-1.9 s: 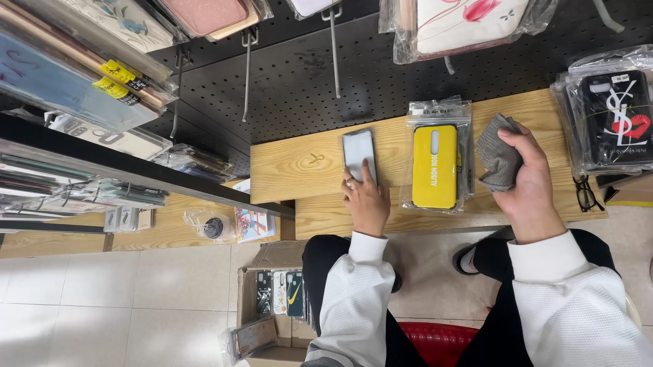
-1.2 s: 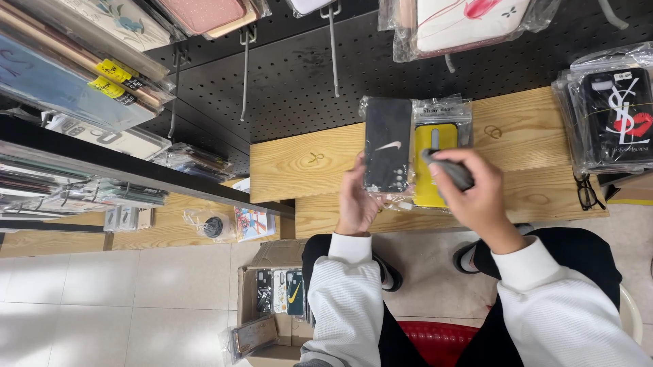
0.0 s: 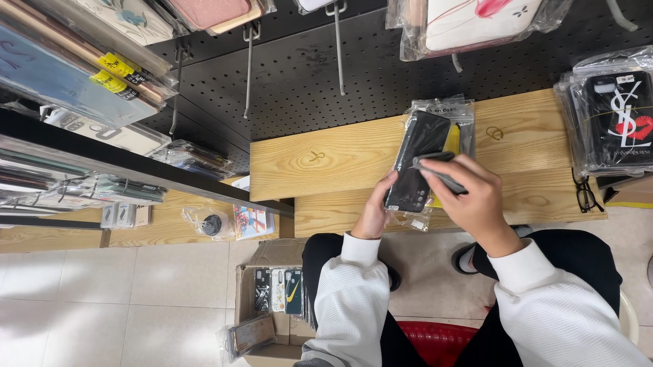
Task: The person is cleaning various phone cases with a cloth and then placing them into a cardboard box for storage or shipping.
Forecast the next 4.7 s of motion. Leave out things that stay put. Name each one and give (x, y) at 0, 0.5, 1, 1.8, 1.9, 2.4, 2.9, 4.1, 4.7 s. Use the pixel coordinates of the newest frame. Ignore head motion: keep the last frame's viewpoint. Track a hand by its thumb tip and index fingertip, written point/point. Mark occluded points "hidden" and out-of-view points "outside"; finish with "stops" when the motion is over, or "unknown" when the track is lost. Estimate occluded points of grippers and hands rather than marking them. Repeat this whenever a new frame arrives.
black Nike phone case in plastic sleeve: (419, 163) (421, 170) (427, 179) (429, 176) (422, 169) (421, 168) (407, 157) (434, 183) (426, 168)
gray cleaning cloth: (442, 171) (453, 168) (476, 159) (467, 167) (444, 180) (460, 178) (405, 194) (478, 163) (448, 175)
left hand: (391, 174)/(402, 160) (395, 167)/(423, 161) (392, 166)/(432, 165) (374, 174)/(429, 174) (367, 175)/(419, 170) (383, 182)/(428, 155) (367, 175)/(412, 141) (417, 186)/(436, 174) (405, 180)/(413, 162)
right hand: (427, 168)/(414, 160) (435, 164)/(427, 157) (462, 150)/(457, 143) (447, 158)/(441, 152) (424, 178)/(416, 172) (442, 168)/(438, 162) (398, 195)/(384, 194) (456, 149)/(454, 145) (430, 170)/(422, 163)

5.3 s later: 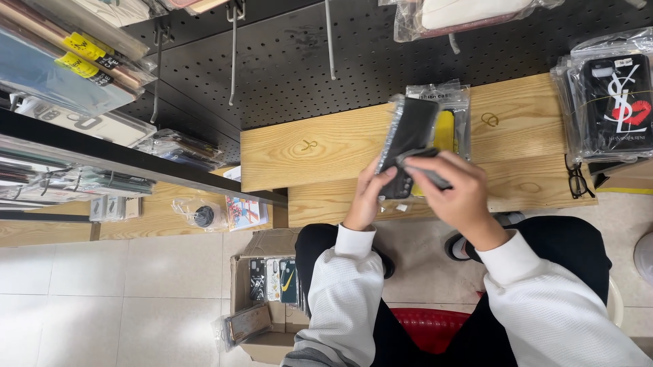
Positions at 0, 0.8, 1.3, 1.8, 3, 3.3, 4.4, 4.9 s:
black Nike phone case in plastic sleeve: (408, 146) (403, 153) (373, 143) (410, 159) (409, 143) (437, 155) (425, 141) (416, 149)
gray cleaning cloth: (428, 167) (440, 162) (428, 173) (476, 144) (450, 153) (487, 152) (470, 160) (459, 166)
left hand: (397, 168)/(400, 144) (381, 170)/(383, 145) (355, 162)/(368, 156) (376, 174)/(382, 170) (410, 173)/(402, 132) (414, 172)/(427, 156) (397, 162)/(419, 144) (406, 169)/(413, 147)
right hand: (410, 165)/(399, 158) (420, 159)/(412, 151) (403, 170)/(397, 166) (453, 133)/(455, 128) (433, 150)/(430, 143) (471, 134)/(474, 129) (455, 147)/(458, 139) (433, 153)/(437, 150)

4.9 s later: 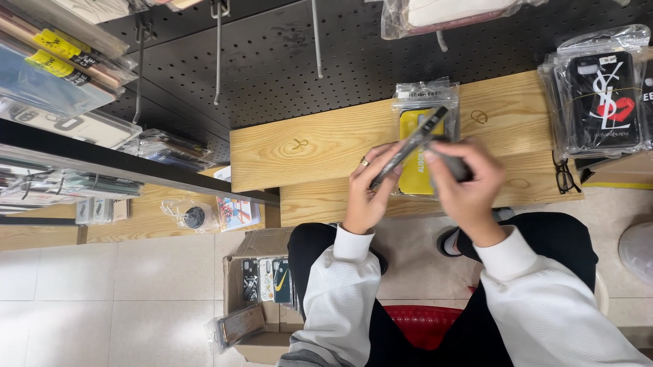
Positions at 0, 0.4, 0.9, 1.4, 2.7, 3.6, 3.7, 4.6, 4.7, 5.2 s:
black Nike phone case in plastic sleeve: (408, 149) (418, 162) (421, 174) (417, 168) (387, 153) (400, 160) (404, 162) (416, 172) (413, 172) (409, 169)
gray cleaning cloth: (451, 165) (458, 149) (455, 151) (442, 163) (432, 165) (457, 150) (463, 146) (454, 152) (451, 152) (417, 167)
left hand: (399, 168)/(405, 146) (407, 180)/(410, 146) (415, 193)/(425, 160) (403, 188)/(411, 157) (371, 174)/(376, 140) (377, 178)/(386, 141) (380, 178)/(392, 141) (400, 192)/(413, 153) (399, 193)/(414, 153) (377, 165)/(401, 151)
right hand: (425, 152)/(429, 149) (440, 140)/(437, 135) (435, 143)/(433, 138) (417, 151)/(410, 146) (411, 164)/(404, 158) (431, 142)/(432, 136) (438, 133)/(439, 130) (431, 140)/(429, 138) (430, 140)/(427, 137) (392, 169)/(386, 164)

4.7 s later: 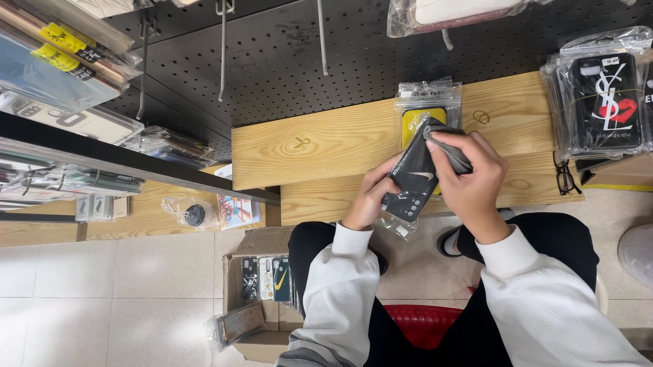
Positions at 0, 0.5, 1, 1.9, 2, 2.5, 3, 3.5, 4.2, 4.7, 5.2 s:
black Nike phone case in plastic sleeve: (414, 171) (410, 168) (407, 160) (377, 147) (384, 151) (366, 143) (396, 155) (404, 159) (411, 162) (362, 140) (353, 136)
gray cleaning cloth: (453, 151) (419, 166) (410, 172) (395, 183) (410, 175) (396, 186) (450, 154) (467, 144) (474, 143) (462, 145) (455, 157)
left hand: (400, 192)/(415, 152) (379, 163)/(403, 150) (347, 152)/(398, 140) (327, 150)/(362, 130) (340, 150)/(366, 135) (342, 149)/(349, 131) (375, 159)/(374, 139) (386, 160)/(388, 138) (391, 161)/(394, 141) (361, 150)/(351, 139) (350, 151)/(345, 143)
right hand: (432, 139)/(429, 136) (394, 167)/(388, 162) (396, 173)/(383, 167) (385, 187)/(374, 186) (397, 177)/(387, 172) (385, 190)/(376, 189) (423, 151)/(421, 146) (444, 136)/(445, 130) (454, 130)/(456, 127) (440, 134)/(441, 128) (439, 144)/(442, 139)

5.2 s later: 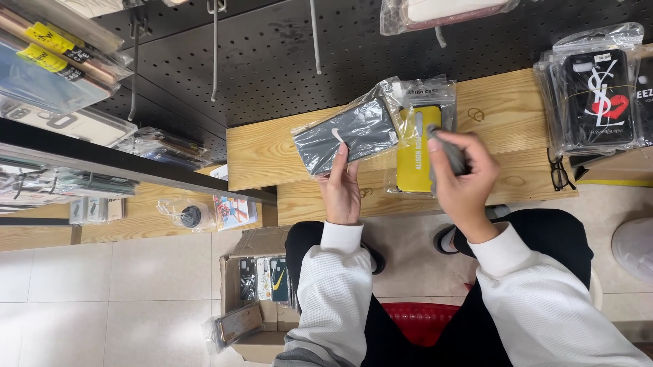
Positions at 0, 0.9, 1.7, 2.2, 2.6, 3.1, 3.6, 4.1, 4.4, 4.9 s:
black Nike phone case in plastic sleeve: (347, 136) (382, 126) (393, 132) (369, 132) (405, 139) (414, 140) (420, 139) (415, 149) (420, 158) (410, 157)
gray cleaning cloth: (449, 156) (453, 160) (417, 168) (514, 119) (499, 113) (498, 123) stops
stack of bagged phone cases with a yellow case: (419, 147) (419, 147) (419, 147) (419, 147) (419, 147) (419, 147) (424, 149) (416, 144) (411, 126) (398, 132)
left hand: (345, 151)/(339, 143) (364, 146)/(355, 141) (387, 152)/(382, 146) (346, 151)/(355, 143) (404, 161)/(395, 157) (397, 148)/(377, 140) (433, 141)/(405, 133) (413, 168)/(371, 128) (408, 179)/(381, 114) (414, 169)/(385, 130)
right hand: (433, 143)/(436, 138) (433, 141)/(437, 140) (400, 165)/(393, 160) (508, 98)/(513, 95) (495, 112)/(513, 97) (425, 122)/(458, 124) (406, 133)/(432, 132) (396, 151)/(433, 116) (409, 179)/(430, 119) (396, 181)/(417, 121)

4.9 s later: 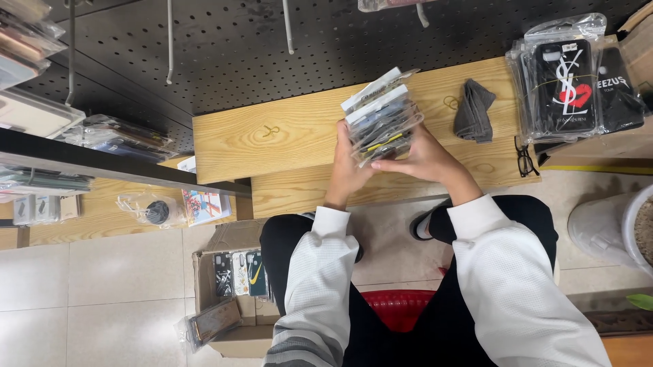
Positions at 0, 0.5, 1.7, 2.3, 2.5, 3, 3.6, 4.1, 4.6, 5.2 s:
black Nike phone case in plastic sleeve: (389, 146) (389, 138) (325, 147) (333, 150) (337, 150) (348, 153) (350, 155) (345, 153) (349, 153) (338, 155)
stack of bagged phone cases with a yellow case: (382, 120) (382, 114) (353, 129) (368, 130) (370, 131) (383, 137) (385, 138) (379, 134) (384, 137) (376, 137)
left hand: (393, 159)/(364, 118) (401, 149)/(348, 111) (318, 137)/(339, 131) (330, 144)/(346, 140) (335, 146)/(349, 139) (347, 150)/(361, 143) (351, 153)/(364, 148) (343, 151)/(357, 143) (344, 153)/(357, 147) (334, 152)/(353, 140)
right hand: (376, 171)/(396, 109) (373, 169)/(382, 115) (422, 117)/(425, 96) (407, 116)/(420, 90) (405, 122)/(414, 97) (401, 124)/(406, 105) (407, 123)/(413, 102) (406, 120)/(409, 103) (402, 126)/(407, 103) (400, 131)/(400, 104)

